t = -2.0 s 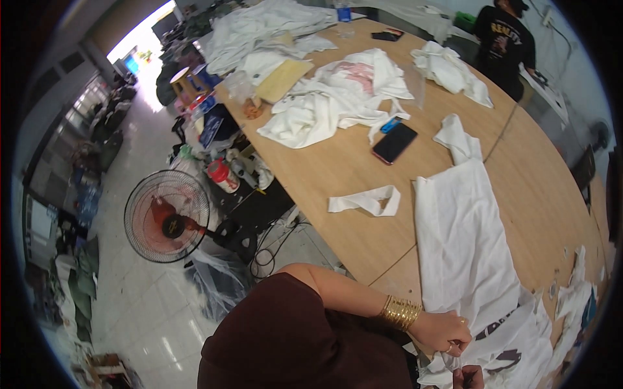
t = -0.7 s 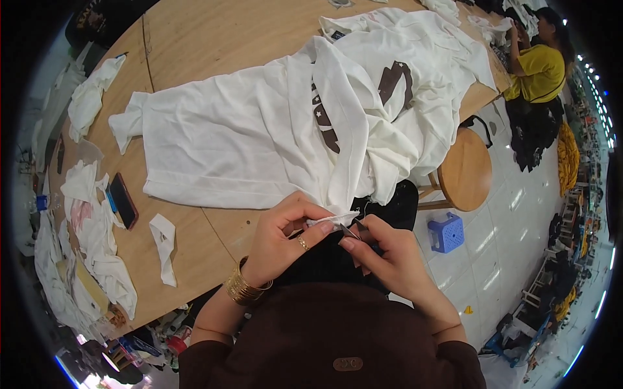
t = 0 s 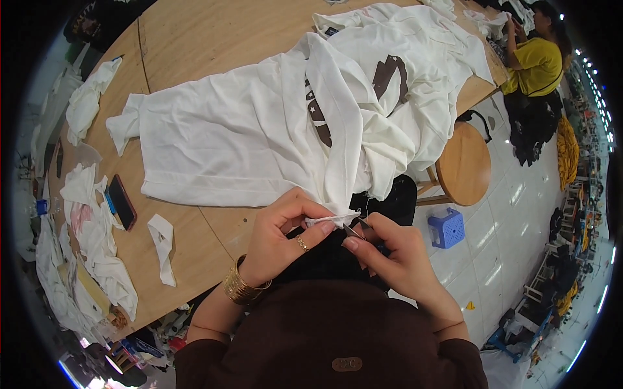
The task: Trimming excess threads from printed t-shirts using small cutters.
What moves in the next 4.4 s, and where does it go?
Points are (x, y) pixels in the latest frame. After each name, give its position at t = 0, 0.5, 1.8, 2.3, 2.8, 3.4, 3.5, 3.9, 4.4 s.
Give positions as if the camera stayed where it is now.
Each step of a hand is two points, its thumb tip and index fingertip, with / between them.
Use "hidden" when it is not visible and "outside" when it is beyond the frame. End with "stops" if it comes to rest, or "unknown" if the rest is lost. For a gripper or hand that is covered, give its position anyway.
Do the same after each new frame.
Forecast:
blue-handled thread snips: (354, 233) (353, 234) (354, 227) (368, 248) (364, 248) (364, 250) (364, 251) (369, 252) (429, 227)
left hand: (327, 227)/(331, 219) (330, 227)/(332, 221) (330, 223)/(335, 219) (335, 222)/(338, 220) (334, 222)/(338, 218) (339, 221)/(340, 216) (340, 221)/(340, 217) (340, 222)/(336, 216) (323, 211)/(320, 207)
right hand: (349, 243)/(363, 243) (350, 242)/(363, 241) (348, 229)/(357, 229) (354, 223)/(348, 232) (358, 215)/(344, 229) (362, 210)/(354, 230) (363, 210)/(357, 232) (371, 205)/(366, 231) (463, 170)/(449, 195)

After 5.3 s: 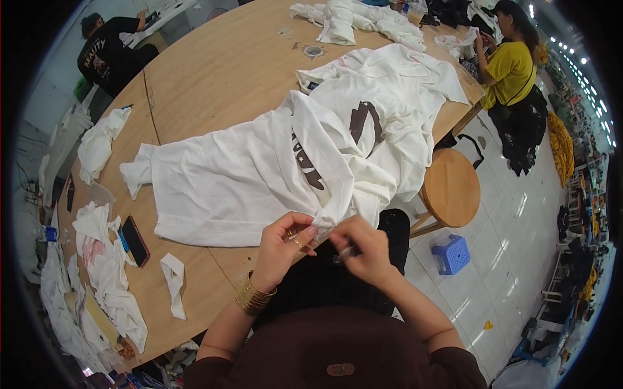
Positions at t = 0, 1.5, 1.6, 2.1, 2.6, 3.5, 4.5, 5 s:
blue-handled thread snips: (345, 254) (361, 251) (378, 231) (518, 250) (501, 238) (462, 212) (327, 216) (329, 222)
white shirt panel with large brown lettering: (316, 167) (326, 169) (325, 170) (322, 168) (321, 170) (370, 152) (344, 159) (331, 165)
white t-shirt body with sleeves: (224, 190) (239, 187) (238, 189) (238, 187) (235, 189) (194, 184) (206, 197) (201, 200)
left hand: (312, 229)/(315, 224) (333, 246)/(334, 217) (332, 247)/(333, 218) (325, 240)/(323, 229) (322, 218)/(322, 217) (111, 232)/(113, 232) (295, 204)/(293, 186) (295, 232)/(290, 214)
right hand: (336, 235)/(335, 228) (347, 244)/(347, 232) (364, 225)/(367, 217) (517, 237)/(515, 239) (404, 238)/(410, 215) (486, 187)/(484, 185) (331, 218)/(327, 207) (309, 228)/(316, 220)

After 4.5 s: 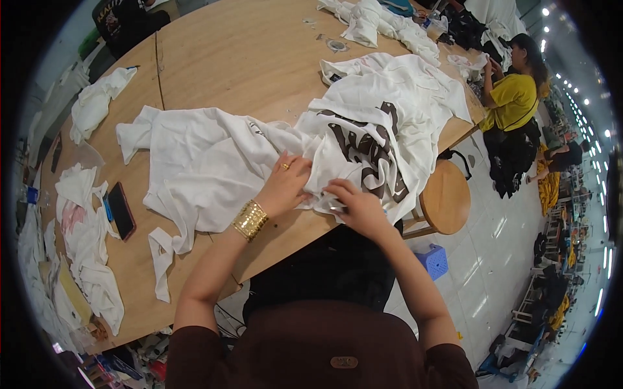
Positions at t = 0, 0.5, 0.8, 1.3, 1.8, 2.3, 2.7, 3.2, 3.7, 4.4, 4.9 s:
blue-handled thread snips: (337, 206) (343, 212) (345, 212) (353, 220) (363, 211) (334, 235) (326, 236) (327, 236) (327, 237) (319, 231) (318, 231)
white shirt panel with large brown lettering: (362, 154) (353, 157) (349, 155) (347, 156) (348, 156) (346, 159) (348, 161) stops
white t-shirt body with sleeves: (214, 170) (212, 172) (212, 174) (212, 183) (216, 190) stops
left hand: (307, 190)/(308, 172) (309, 217)/(302, 199) (310, 212)/(303, 194) (319, 213)/(317, 211) (306, 204)/(314, 207) (299, 207)/(302, 202) (303, 213)/(303, 206) (302, 212)/(303, 204) (303, 213)/(303, 203) (307, 213)/(308, 201) (307, 213)/(308, 201)
right hand: (341, 208)/(338, 197) (323, 215)/(330, 208) (327, 215)/(333, 209) (329, 224)/(338, 217) (337, 212)/(338, 203) (326, 240)/(328, 242) (320, 243)/(330, 247) (320, 243)/(332, 247) (319, 244)/(332, 246) (323, 233)/(324, 248) (320, 233)/(325, 248)

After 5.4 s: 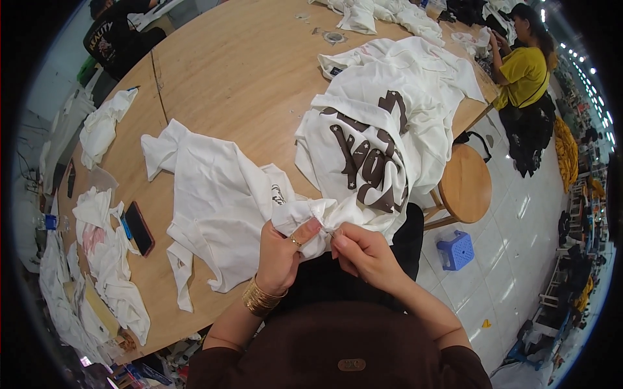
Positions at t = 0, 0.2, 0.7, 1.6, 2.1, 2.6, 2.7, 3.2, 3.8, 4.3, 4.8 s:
blue-handled thread snips: (333, 238) (366, 232) (454, 192) (540, 141) (560, 205) (535, 41) (530, 22) (489, 87) (439, 148) (358, 103) hidden
white shirt panel with large brown lettering: (356, 159) (356, 160) (361, 161) (375, 143) (392, 162) (337, 12) outside (262, 164) (263, 186) (257, 182) (259, 170)
white t-shirt body with sleeves: (223, 203) (223, 204) (228, 201) (198, 206) (179, 211) stops
left hand: (314, 220)/(316, 207) (313, 220)/(314, 206) (247, 196)/(248, 186) (158, 220)/(154, 218) (337, 195)/(328, 184) outside unknown
right hand: (336, 241)/(338, 251) (341, 233)/(343, 223) (441, 179)/(438, 172) (555, 89)/(547, 80) (583, 166)/(579, 156) (553, 27)/(543, 24) unknown

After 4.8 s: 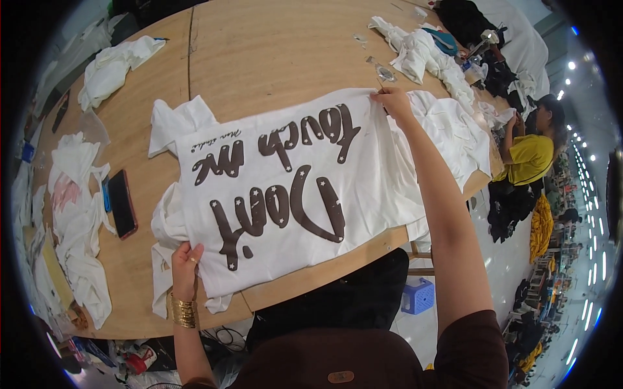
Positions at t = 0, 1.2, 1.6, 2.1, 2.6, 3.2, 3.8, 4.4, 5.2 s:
blue-handled thread snips: hidden (351, 223) (338, 253) (401, 262) (398, 283) (416, 272) (431, 259) (464, 227) (498, 250)
white shirt panel with large brown lettering: (282, 185) (311, 240) (289, 258) (349, 278) (363, 288) (367, 285) (366, 271) (400, 269) (427, 272)
left hand: (199, 245)/(203, 239) (276, 308)/(268, 238) (249, 328)/(230, 263) (327, 299)/(316, 273) (335, 307)/(321, 279) (346, 366)/(370, 362) (277, 255)/(280, 242) (304, 272)/(307, 231) (407, 272)/(411, 253)
right hand: (371, 94)/(376, 97) (347, 241)/(322, 216) (335, 280)/(314, 266) (393, 285)/(381, 280) (387, 311)/(378, 310) (395, 280)/(405, 270) (415, 273)/(411, 263) (454, 242)/(449, 232) (493, 291)/(491, 274)

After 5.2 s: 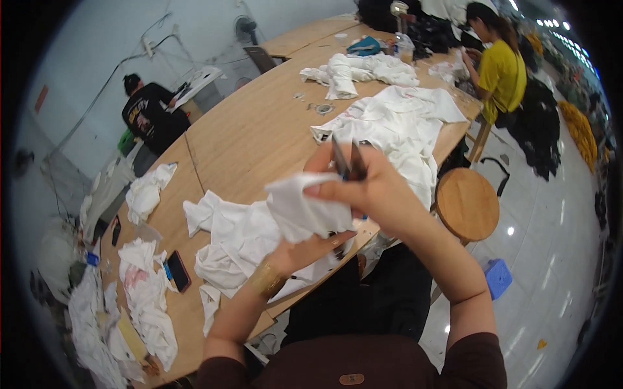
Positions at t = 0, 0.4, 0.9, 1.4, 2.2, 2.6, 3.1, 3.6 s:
blue-handled thread snips: (349, 165) (427, 216) (408, 200) (349, 212) (314, 219) (305, 222) stops
white shirt panel with large brown lettering: (307, 216) (258, 173) (153, 176) (118, 282) hidden hidden hidden hidden
white t-shirt body with sleeves: (232, 243) (232, 243) (232, 243) (232, 243) (245, 251) (235, 245) (253, 250) (252, 253)
left hand: (342, 235)/(340, 219) (257, 149)/(258, 140) (128, 144)/(107, 130) (95, 283)/(78, 273) (209, 254)/(208, 253) (267, 246)/(265, 229) (301, 262)/(296, 233) (178, 358)/(186, 369)
right hand: (310, 191)/(313, 182) (412, 218)/(410, 219) (392, 205)/(391, 209) (337, 230)/(333, 225) (310, 230)/(307, 212) (285, 230)/(279, 222) (352, 211)/(352, 211) (455, 234)/(454, 227)

